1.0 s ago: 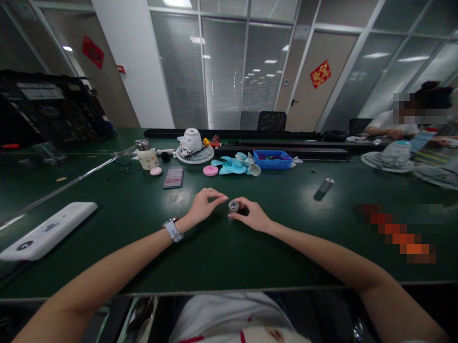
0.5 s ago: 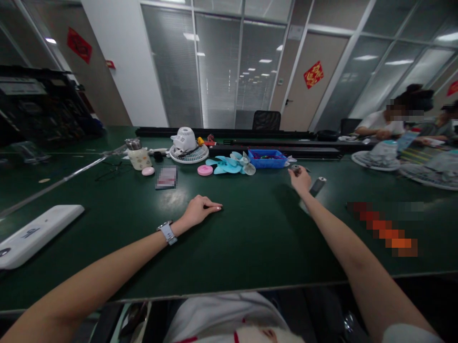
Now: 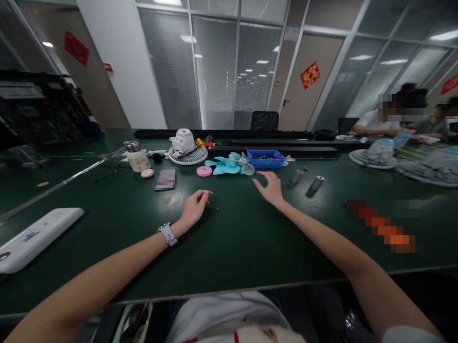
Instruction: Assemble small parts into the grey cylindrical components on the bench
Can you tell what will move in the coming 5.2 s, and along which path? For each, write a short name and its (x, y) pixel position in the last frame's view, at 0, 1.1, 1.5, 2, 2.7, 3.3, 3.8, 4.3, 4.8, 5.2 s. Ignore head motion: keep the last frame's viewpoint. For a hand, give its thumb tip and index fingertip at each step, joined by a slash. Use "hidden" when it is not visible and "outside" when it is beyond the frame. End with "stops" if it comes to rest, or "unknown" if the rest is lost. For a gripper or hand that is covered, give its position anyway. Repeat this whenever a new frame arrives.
grey metal cylinder: (297, 177) (297, 177) (297, 177) (272, 171) (230, 206) (244, 189) (299, 176) (295, 176) stops
left hand: (208, 192)/(212, 194) (209, 194)/(211, 195) (209, 195)/(210, 195) (213, 196)/(213, 195) (230, 200)/(230, 201) (221, 211)/(222, 212) (209, 192)/(213, 196) stops
right hand: (256, 182)/(259, 175) (299, 168)/(300, 168) (299, 170)/(301, 169) (268, 173)/(272, 169) (224, 215)/(226, 205) (242, 190)/(244, 184) (294, 174)/(299, 172) (224, 211)/(222, 202) (279, 165)/(278, 164) (300, 169)/(299, 168)

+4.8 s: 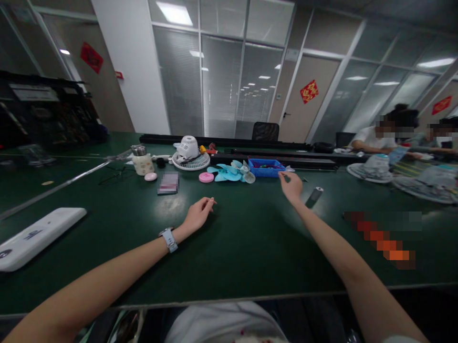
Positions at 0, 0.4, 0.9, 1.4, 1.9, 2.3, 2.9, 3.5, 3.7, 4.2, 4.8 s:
grey metal cylinder: (295, 187) (295, 187) (297, 186) (238, 204) (230, 216) (236, 209) (299, 188) stops
left hand: (213, 200)/(215, 205) (213, 200)/(215, 205) (214, 201)/(215, 205) (227, 209)/(227, 200) (231, 209)/(232, 211) (221, 213)/(221, 214) (213, 201)/(213, 201) stops
right hand: (280, 176)/(278, 175) (299, 180)/(298, 180) (292, 184)/(297, 184) (234, 209)/(235, 201) (225, 226)/(227, 216) (231, 213)/(234, 205) (295, 187)/(301, 184) (215, 223)/(214, 217) (225, 211)/(223, 210) (304, 181)/(304, 180) (303, 182)/(302, 183)

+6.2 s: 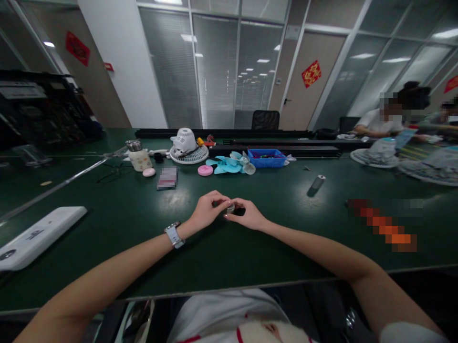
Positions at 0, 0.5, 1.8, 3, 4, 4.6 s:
grey metal cylinder: (230, 209) (241, 196) (297, 177) stops
left hand: (230, 201)/(232, 202) (220, 206)/(221, 207) (212, 193)/(212, 194) stops
right hand: (225, 217)/(225, 205) (238, 200)/(238, 191) (221, 214)/(218, 211) (303, 169)/(302, 169) (296, 174)/(302, 170) (293, 175)/(304, 171)

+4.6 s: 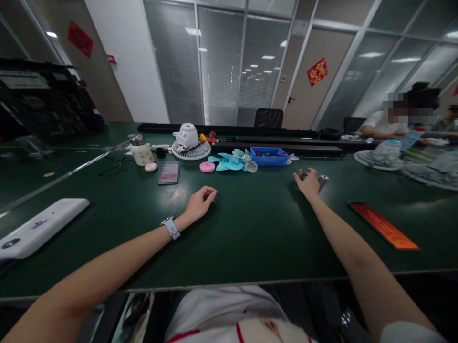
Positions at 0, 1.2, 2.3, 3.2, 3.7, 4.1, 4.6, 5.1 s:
grey metal cylinder: (301, 174) (230, 209) (301, 172) (299, 175) (299, 175) (299, 175) (301, 175) (278, 173)
left hand: (216, 193)/(216, 193) (234, 205)/(234, 203) (220, 196)/(219, 192) (211, 187)/(209, 189) (211, 187)/(211, 190) (211, 187)/(210, 189) (211, 187)/(208, 187) (217, 191)/(215, 188)
right hand: (296, 174)/(307, 170) (225, 218)/(228, 208) (295, 170)/(301, 169) (221, 208)/(221, 206) (305, 166)/(304, 165) (305, 169)/(304, 169) (296, 175)/(302, 172) (272, 177)/(278, 173)

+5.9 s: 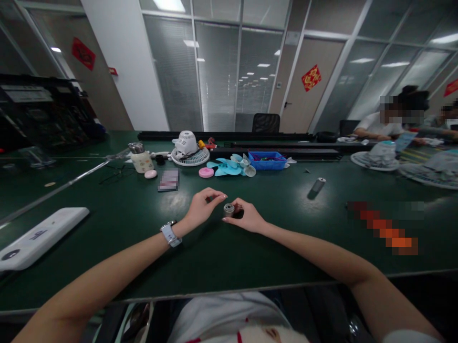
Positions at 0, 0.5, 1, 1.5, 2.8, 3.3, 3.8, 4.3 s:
grey metal cylinder: (228, 211) (284, 170) (300, 177) (297, 179) (297, 179) (298, 177) (298, 177) (287, 176)
left hand: (224, 197)/(225, 198) (221, 208)/(222, 206) (212, 196)/(211, 195) (210, 196)/(210, 195) (212, 197)/(211, 196) stops
right hand: (224, 222)/(229, 211) (276, 173)/(284, 170) (293, 176)/(307, 168) (215, 219)/(213, 213) (299, 171)/(299, 171) (295, 179)/(298, 169) (295, 180)/(301, 171) (281, 177)/(289, 168)

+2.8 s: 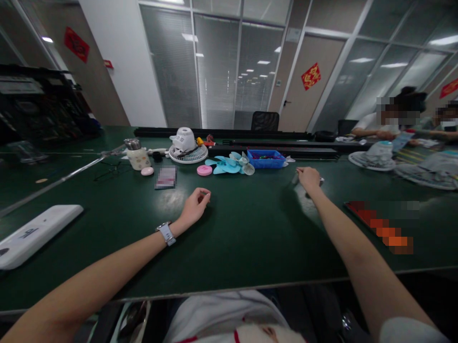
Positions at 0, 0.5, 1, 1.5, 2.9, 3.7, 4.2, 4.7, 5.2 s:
grey metal cylinder: (296, 178) (296, 176) (297, 176) (286, 175) (240, 197) (277, 184) (294, 177) stops
left hand: (210, 195)/(209, 194) (210, 196)/(210, 195) (211, 196)/(210, 194) (213, 196)/(211, 194) (219, 206)/(218, 208) (212, 194)/(212, 193) stops
right hand: (298, 170)/(298, 170) (293, 178)/(297, 168) (294, 179)/(300, 170) (280, 175)/(288, 167) (238, 203)/(241, 184) (278, 171)/(290, 159) (212, 212)/(211, 208) (291, 166)/(291, 164) (296, 169)/(296, 169)

